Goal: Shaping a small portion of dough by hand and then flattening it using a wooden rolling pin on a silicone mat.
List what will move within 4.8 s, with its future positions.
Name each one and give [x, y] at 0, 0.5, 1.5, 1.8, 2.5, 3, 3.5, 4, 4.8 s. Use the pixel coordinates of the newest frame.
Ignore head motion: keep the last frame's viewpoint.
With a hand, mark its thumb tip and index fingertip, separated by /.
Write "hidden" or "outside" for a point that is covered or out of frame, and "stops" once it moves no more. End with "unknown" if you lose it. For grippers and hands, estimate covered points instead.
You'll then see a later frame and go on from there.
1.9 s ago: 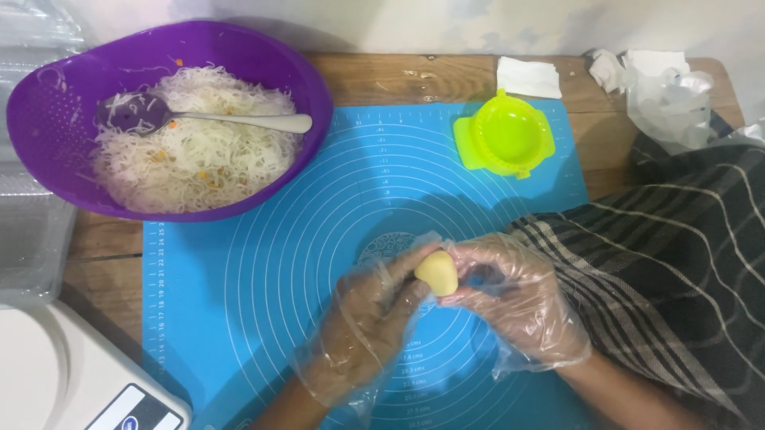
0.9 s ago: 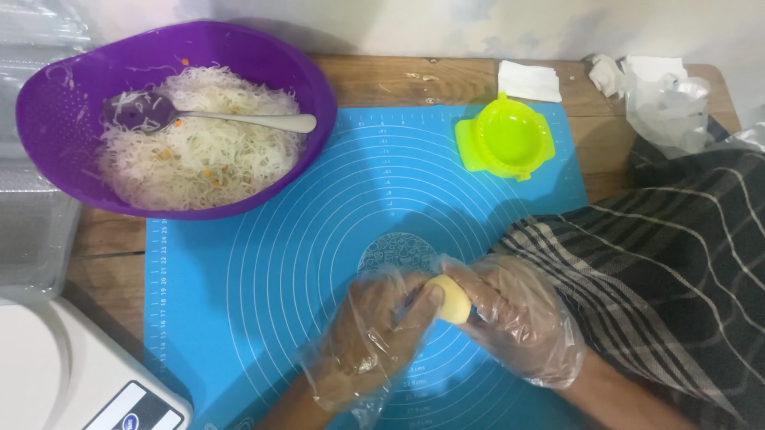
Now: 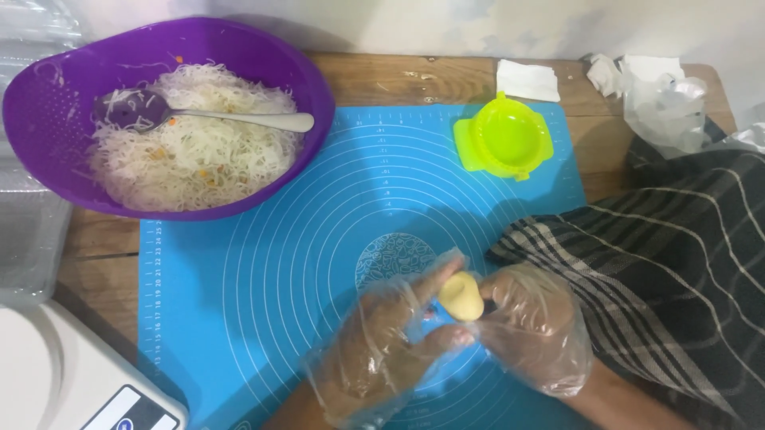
small yellow piece of dough: [461, 296] [445, 285] [453, 291] [448, 289] [436, 271] [456, 286] [453, 292] [456, 288] [460, 288]
left hand: [466, 327]/[459, 252] [432, 286]/[441, 255] [453, 306]/[457, 260] [439, 293]/[445, 257] [447, 290]/[434, 254] [437, 287]/[449, 267] [429, 282]/[428, 277] [458, 307]/[446, 270] [452, 288]/[453, 263]
right hand: [460, 295]/[475, 284] [444, 299]/[470, 288] [448, 302]/[465, 270] [441, 299]/[459, 276] [436, 295]/[463, 240] [441, 294]/[461, 256] [439, 302]/[453, 259] [456, 303]/[442, 263] [449, 300]/[452, 283]

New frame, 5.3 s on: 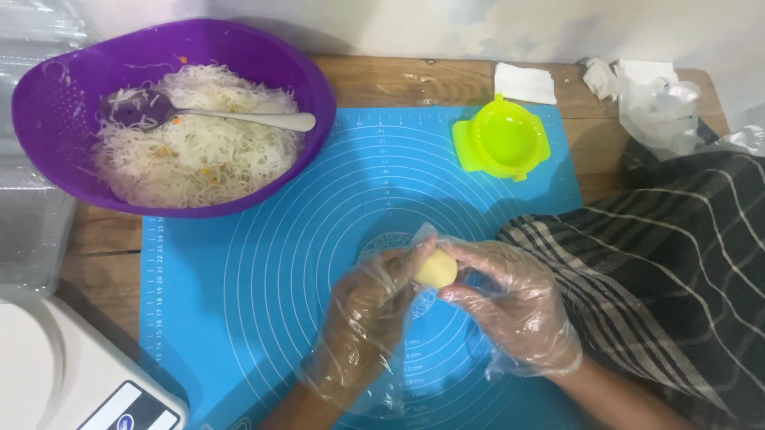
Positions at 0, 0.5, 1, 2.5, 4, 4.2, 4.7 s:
small yellow piece of dough: [436, 269] [437, 277] [457, 289] [435, 269] [438, 265] [440, 262] [434, 269]
left hand: [418, 282]/[403, 286] [426, 284]/[431, 242] [465, 309]/[465, 263] [424, 280]/[428, 243] [426, 285]/[410, 232] [439, 289]/[421, 243] [430, 279]/[420, 236]
right hand: [441, 295]/[447, 248] [429, 297]/[454, 254] [445, 310]/[462, 268] [447, 309]/[462, 266] [463, 278]/[454, 246] [462, 272]/[448, 242] [444, 288]/[437, 254]

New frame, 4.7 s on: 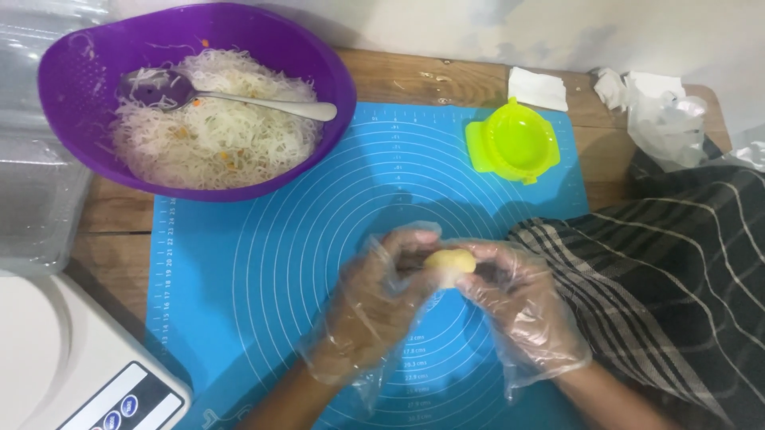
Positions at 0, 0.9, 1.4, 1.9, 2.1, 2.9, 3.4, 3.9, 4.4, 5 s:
small yellow piece of dough: [449, 266] [411, 285] [398, 281] [390, 287] [393, 284] [402, 281] [406, 267] [404, 277] [406, 273] hidden
left hand: [448, 275]/[436, 233] [418, 263]/[409, 265] [389, 277]/[384, 281] [396, 262]/[382, 250] [397, 262]/[386, 256] [404, 282]/[392, 216] [423, 257]/[375, 145] [422, 270]/[383, 164] [429, 251]/[396, 158] [443, 263]/[432, 182]
right hand: [458, 286]/[452, 252] [460, 293]/[446, 272] [416, 327]/[405, 297] [465, 341]/[423, 285] [440, 313]/[417, 276] [587, 231]/[525, 209] [675, 271]/[591, 249] outside/[701, 289] outside/[755, 273] outside

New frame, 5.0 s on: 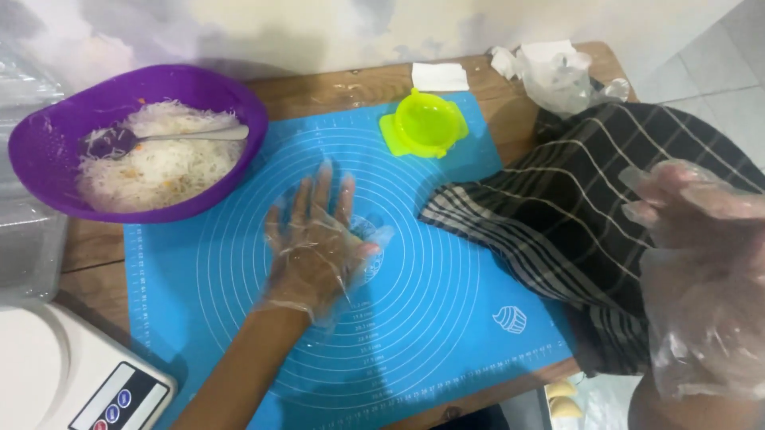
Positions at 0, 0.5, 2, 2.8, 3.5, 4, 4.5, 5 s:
small yellow piece of dough: hidden hidden hidden [358, 264] [357, 285] stops
wooden rolling pin: hidden hidden [478, 291] [439, 231] [636, 189] [465, 253] [355, 294] [359, 287]
black cloth with white stripes: [622, 221] [622, 221] [622, 221] [622, 221] [626, 219] [629, 221] [602, 235] [602, 235]
left hand: [379, 247]/[350, 181] [396, 251]/[378, 186] [418, 242]/[414, 246] [341, 260]/[361, 246] [506, 225]/[510, 217] [487, 174]/[493, 166] [258, 183]/[245, 194] [342, 245]/[315, 199]
right hand: [751, 242]/[696, 211] [703, 366]/[648, 315] [505, 339]/[533, 294] [472, 298]/[462, 251] [602, 267]/[597, 209] unknown

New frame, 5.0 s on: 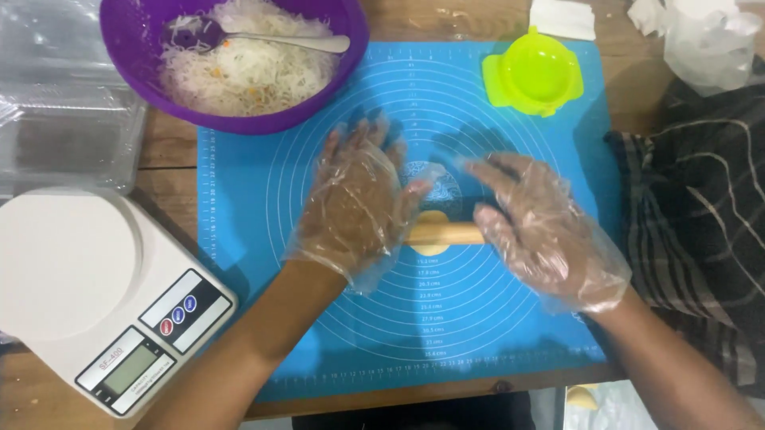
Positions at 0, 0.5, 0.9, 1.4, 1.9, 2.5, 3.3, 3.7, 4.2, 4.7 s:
small yellow piece of dough: [429, 233] [428, 224] [430, 234] [435, 246] [442, 266] [433, 246] [434, 199] [440, 231] [450, 288] [445, 254]
wooden rolling pin: [440, 234] [442, 214] [441, 233] [444, 251] [447, 274] [442, 252] [446, 196] [449, 234] [451, 282] [446, 259]
left hand: [427, 185]/[401, 128] [423, 155]/[395, 97] [424, 187]/[393, 124] [432, 214]/[398, 149] [429, 253]/[396, 183] [432, 210]/[392, 143] [433, 121]/[393, 74] [429, 190]/[399, 136] [436, 272]/[413, 217] [430, 220]/[402, 158]
right hand: [482, 217]/[458, 169] [468, 159]/[470, 103] [471, 191]/[469, 139] [473, 218]/[471, 160] [480, 251]/[473, 193] [477, 212]/[476, 150] [471, 129]/[499, 67] [483, 181]/[488, 129] [498, 263]/[502, 201] [478, 240]/[479, 176]

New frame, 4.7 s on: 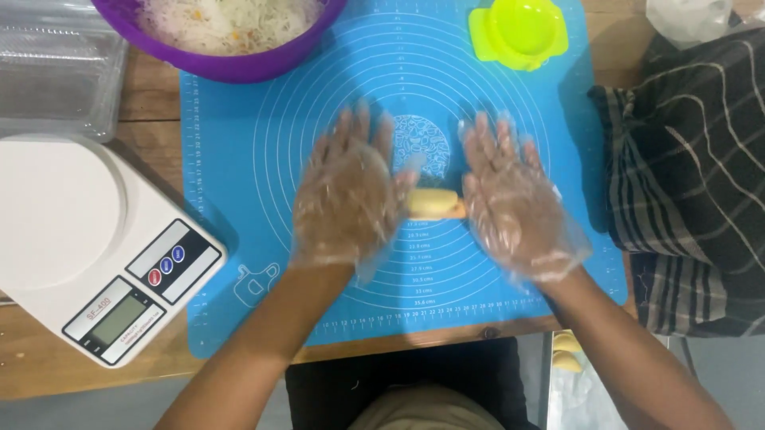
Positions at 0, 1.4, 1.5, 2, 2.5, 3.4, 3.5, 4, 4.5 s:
small yellow piece of dough: [430, 203] [444, 227] [443, 230] [463, 208] [456, 193] [417, 212] [417, 212] [416, 213] [414, 203]
wooden rolling pin: [432, 208] [444, 226] [443, 229] [420, 216] [453, 227] [488, 165] [474, 167] [423, 223] [423, 200]
left hand: [416, 172]/[386, 108] [423, 214]/[411, 160] [436, 249]/[427, 179] [441, 210]/[471, 193] [450, 194]/[447, 198] [403, 200]/[404, 162] [397, 178]/[396, 191] [413, 185]/[372, 112] [408, 141]/[370, 68]
right hand: [462, 184]/[462, 124] [479, 204]/[481, 140] [483, 221]/[477, 161] [489, 230]/[485, 233] [524, 218]/[487, 194] [543, 220]/[535, 181] [533, 222]/[518, 184] [474, 233]/[448, 206] [463, 165]/[473, 97]

